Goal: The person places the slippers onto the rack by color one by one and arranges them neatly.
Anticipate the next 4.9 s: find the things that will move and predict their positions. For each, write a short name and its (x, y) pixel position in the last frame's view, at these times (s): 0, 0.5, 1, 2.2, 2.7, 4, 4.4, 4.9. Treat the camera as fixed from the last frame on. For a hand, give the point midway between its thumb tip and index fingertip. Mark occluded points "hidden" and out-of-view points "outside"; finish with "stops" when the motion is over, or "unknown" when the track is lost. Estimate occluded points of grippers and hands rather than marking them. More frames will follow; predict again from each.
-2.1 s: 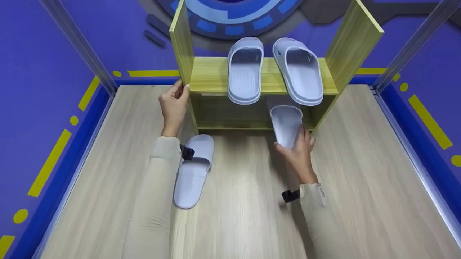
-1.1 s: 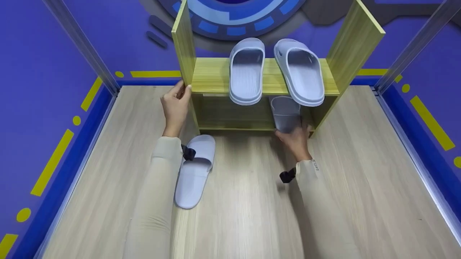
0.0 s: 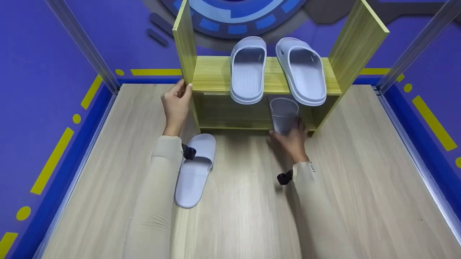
light gray slide slipper: (194, 170) (194, 170) (194, 170) (194, 170) (194, 170) (204, 170) stops
right hand: (286, 127) (284, 130) (264, 150) (205, 189) (198, 196) (212, 194) (213, 194) (217, 192)

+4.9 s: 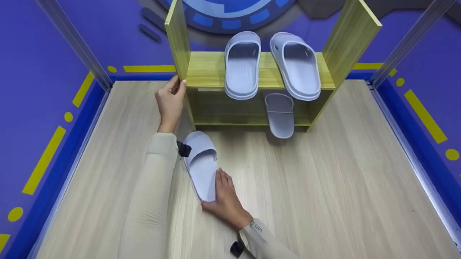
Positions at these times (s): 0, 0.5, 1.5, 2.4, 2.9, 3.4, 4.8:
light gray slide slipper: (202, 165) (204, 166) (203, 169) (211, 165) (217, 158) (222, 153) (242, 119)
right hand: (214, 188) (220, 186) (221, 189) (226, 185) (232, 180) (237, 176) (247, 138)

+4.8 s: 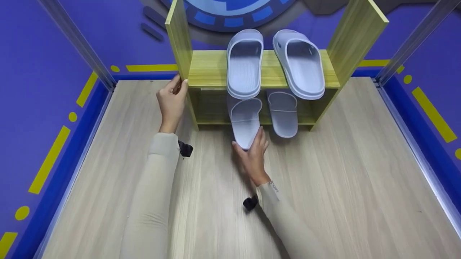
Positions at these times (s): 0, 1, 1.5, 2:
light gray slide slipper: (245, 118) (245, 112) (243, 110) (243, 108)
right hand: (250, 138) (248, 130) (246, 128) (245, 126)

